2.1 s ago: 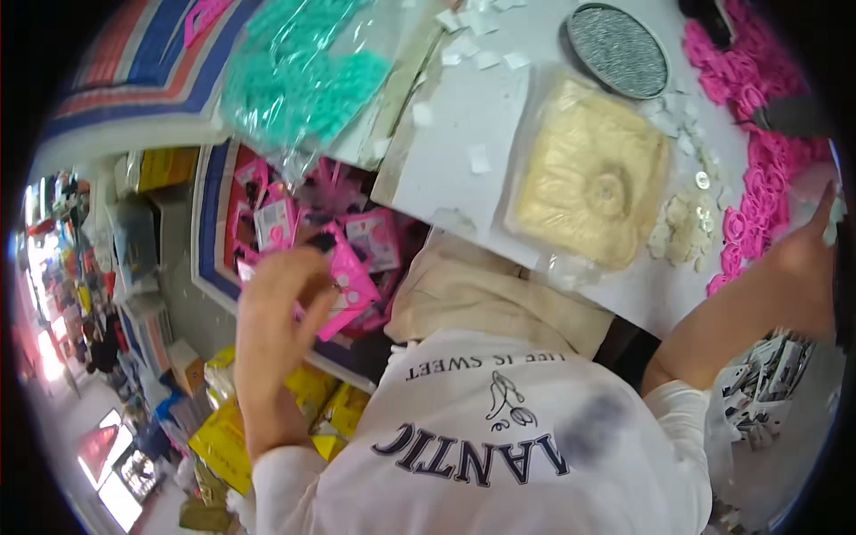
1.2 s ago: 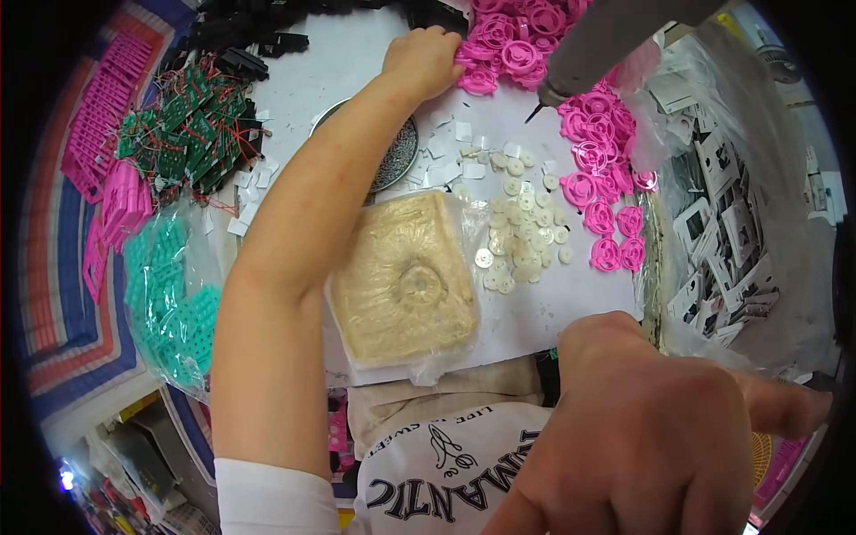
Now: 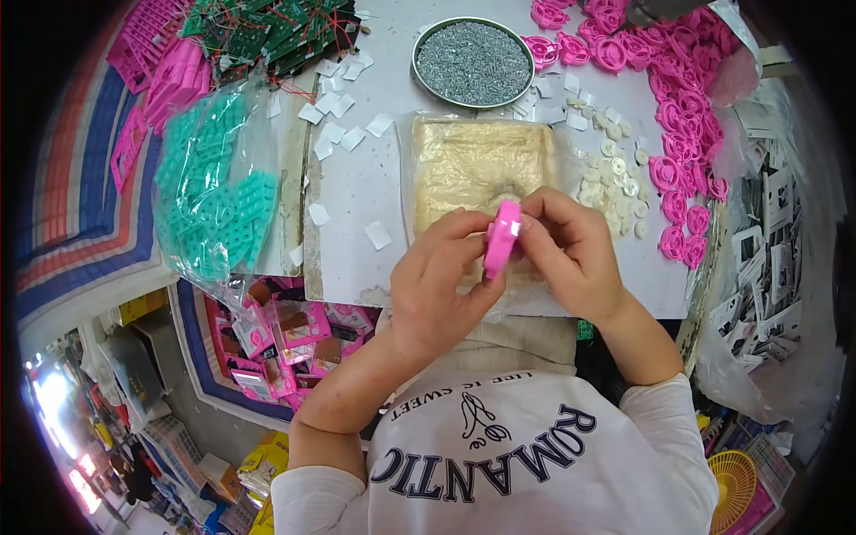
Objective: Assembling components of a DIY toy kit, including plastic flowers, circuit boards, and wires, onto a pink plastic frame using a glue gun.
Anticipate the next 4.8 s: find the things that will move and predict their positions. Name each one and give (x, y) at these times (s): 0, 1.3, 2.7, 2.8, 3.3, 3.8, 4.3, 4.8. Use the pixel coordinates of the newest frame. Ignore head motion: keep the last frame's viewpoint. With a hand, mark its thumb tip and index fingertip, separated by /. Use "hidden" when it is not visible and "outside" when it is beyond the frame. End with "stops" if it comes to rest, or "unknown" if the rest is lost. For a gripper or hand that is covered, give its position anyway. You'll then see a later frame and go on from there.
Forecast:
pink plastic frame with keypad grid: (181, 78) (187, 71) (493, 175) (499, 177) (456, 167) (502, 162) (479, 175) (475, 186)
white printed faceplate: hidden hidden (762, 219) (759, 220) (524, 190) (444, 189) (458, 206) (463, 220)
round pink plastic knob: (503, 238) (515, 212) hidden hidden (516, 222) hidden hidden hidden
left hand: (495, 263)/(492, 237) (202, 41)/(163, 46) (417, 230)/(365, 153) (429, 229)/(377, 149) (411, 217)/(401, 170) (418, 211)/(296, 161) (495, 237)/(337, 115) (478, 236)/(342, 132)
right hand: (513, 222)/(509, 231) (531, 238)/(529, 219) (806, 263)/(809, 230) (793, 278)/(804, 242) (595, 229)/(637, 135) (523, 236)/(570, 140) (568, 215)/(516, 169) (516, 255)/(499, 180)

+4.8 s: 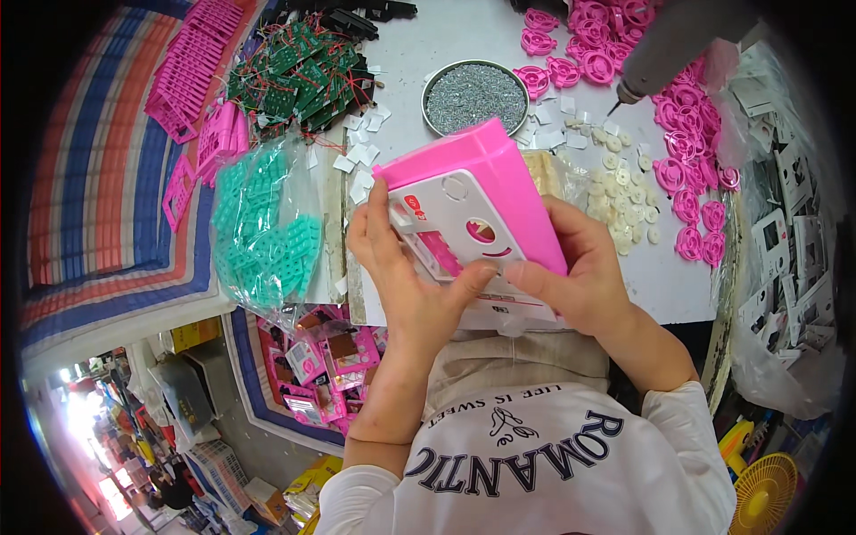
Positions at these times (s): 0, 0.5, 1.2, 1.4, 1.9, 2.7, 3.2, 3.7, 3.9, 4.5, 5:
pink plastic frame with keypad grid: (475, 217) (434, 193) (451, 182) (453, 193) (487, 214) (496, 227) stops
white printed faceplate: (468, 246) (428, 217) (449, 195) (447, 214) (491, 245) (488, 217) (486, 207) (489, 190) stops
small white plastic disc: hidden hidden hidden hidden hidden hidden hidden (556, 225) (535, 294) (554, 255) (575, 258)
left hand: (488, 259)/(366, 183) (334, 223)/(335, 189) (351, 223)/(392, 205) (382, 249)/(407, 220) (380, 240)/(384, 180) (436, 303)/(458, 268) (491, 300)/(496, 259) (524, 277)/(527, 275) (524, 303)/(527, 316) (497, 246)/(493, 239) (517, 238)/(511, 226)
right hand: (508, 270)/(493, 209) (517, 282)/(498, 224) (531, 274)/(520, 212) (535, 278)/(521, 223) (553, 241)/(536, 175) (573, 281)/(533, 239) (605, 188)/(594, 162) (567, 232)/(563, 213) (545, 308)/(538, 289) (561, 253)/(560, 242) (582, 251)/(585, 244)

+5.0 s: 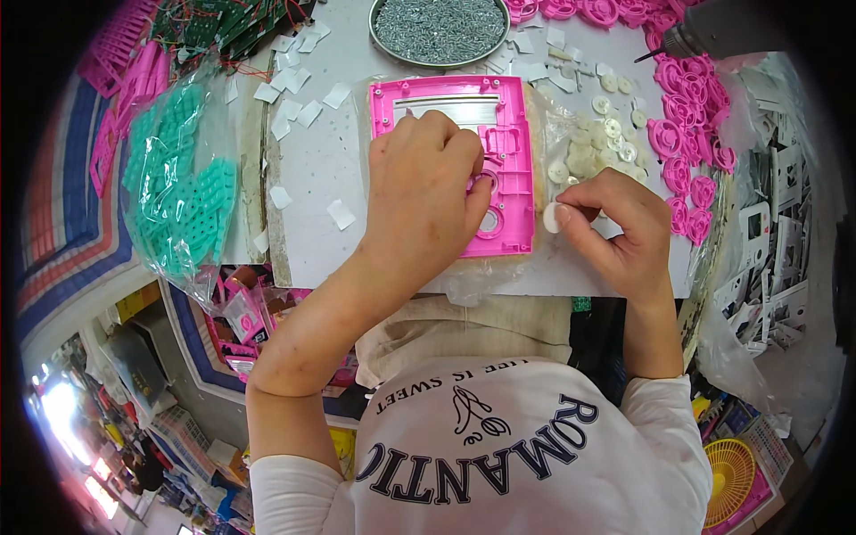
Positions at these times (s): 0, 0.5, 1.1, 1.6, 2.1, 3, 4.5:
small white plastic disc: (552, 217) (561, 220) (546, 219) (546, 223) (546, 223) (486, 184) (486, 182)
left hand: (479, 184)/(473, 169) (471, 177)/(469, 165) (456, 201)/(482, 181) (456, 199)/(480, 180) (455, 199)/(481, 179) (430, 192)/(443, 176) (457, 220)/(470, 196)
right hand: (562, 210)/(568, 202) (569, 211)/(574, 206) (554, 212)/(559, 202) (550, 218)/(558, 207) (553, 216)/(560, 207) (495, 179)/(506, 174) (498, 180)/(510, 174)

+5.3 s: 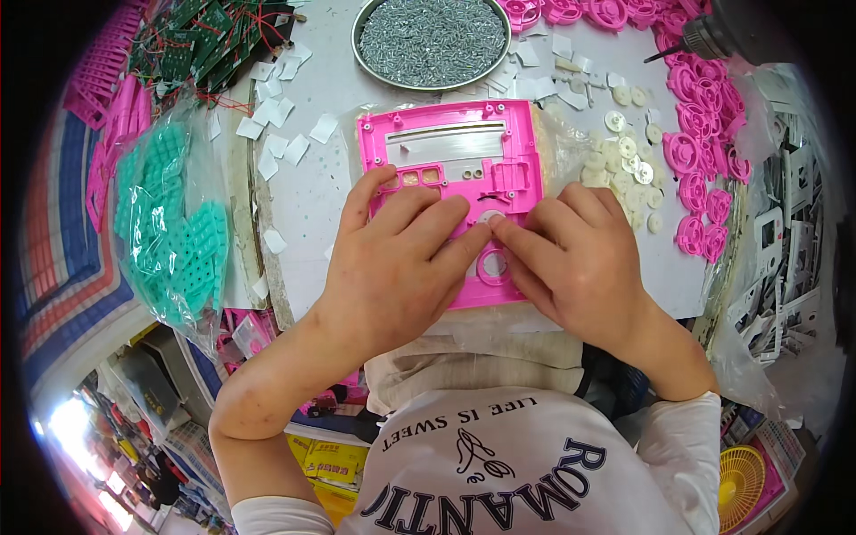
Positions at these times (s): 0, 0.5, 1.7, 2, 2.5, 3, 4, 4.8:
gray electric screwdriver: (742, 33) (742, 33) (742, 33) (742, 33) hidden hidden hidden (729, 357)
left hand: (452, 262)/(483, 230) (450, 266)/(483, 231) (451, 270)/(473, 239) (460, 274)/(491, 241) (462, 280)/(487, 234) (456, 274)/(487, 232) (445, 48)/(434, 43) (504, 288)/(517, 282)
right hand: (515, 259)/(505, 229) (518, 261)/(504, 228) (534, 238)/(530, 220) (552, 258)/(552, 242) (570, 271)/(569, 255) (532, 267)/(532, 241) unknown

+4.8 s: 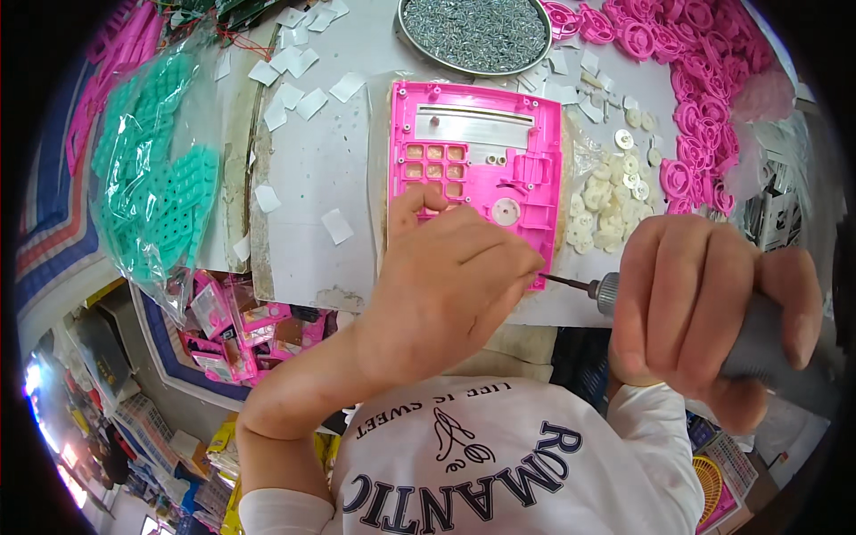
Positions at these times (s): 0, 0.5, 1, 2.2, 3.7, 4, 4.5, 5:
gray electric screwdriver: (742, 334) (743, 312) (745, 290) (781, 258) (767, 86) stops
teal rubber keypad: hidden hidden hidden hidden (172, 65) (171, 51) (432, 287) (493, 296)
left hand: (512, 275)/(530, 269) (506, 265)/(517, 230) (478, 263)/(510, 226) (441, 234)/(474, 216) (181, 81)/(159, 67) (171, 68)/(158, 55) (408, 270)/(414, 291) (395, 314)/(402, 277)
right hand: (710, 452)/(791, 362) (710, 416)/(771, 309) (713, 388)/(765, 267) (795, 289)/(805, 141) (542, 283)/(540, 264) (537, 298)/(531, 279) (458, 285)/(449, 264) (489, 290)/(493, 255)

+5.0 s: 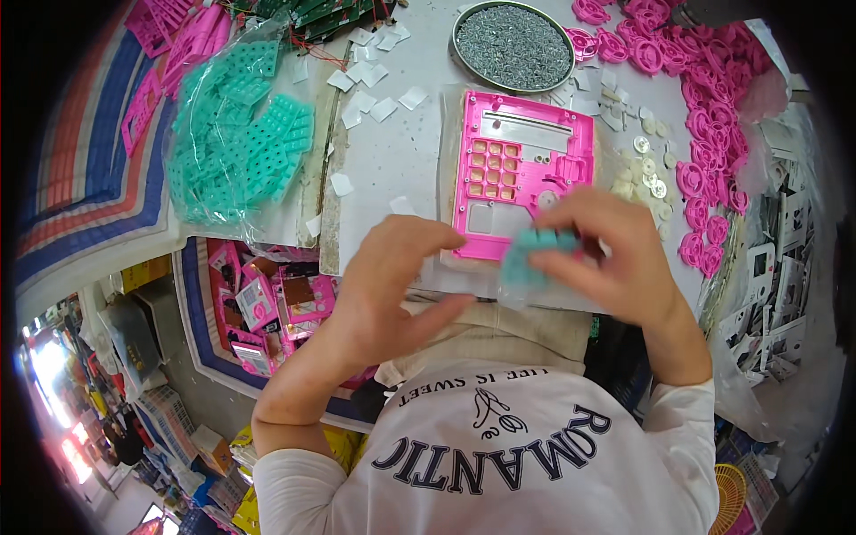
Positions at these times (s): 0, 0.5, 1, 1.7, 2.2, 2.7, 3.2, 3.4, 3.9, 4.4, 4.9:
teal rubber keypad: (538, 254) (497, 164) (486, 161) (494, 173) stops
brown-backed circuit board with wires: hidden hidden hidden outside (296, 52) (298, 171) (272, 177) (280, 193) (293, 211) (494, 294) (528, 330)
left hand: (451, 284)/(462, 245) (402, 261)/(393, 227) (401, 262)/(398, 234) outside (226, 100)/(255, 111) (286, 210)/(300, 152) (265, 204)/(282, 160) (264, 219)/(279, 155) (293, 228)/(287, 184) (439, 302)/(452, 269) (494, 349)/(518, 317)
right hand: (534, 260)/(536, 231) (507, 211)/(510, 128) (470, 269)/(487, 164) (526, 271)/(526, 194) (518, 127)/(513, 109) (343, 151)/(354, 141) (431, 118)/(421, 95) (383, 103)/(370, 103) (464, 270)/(431, 226) (560, 352)/(541, 271) (567, 345)/(538, 273)

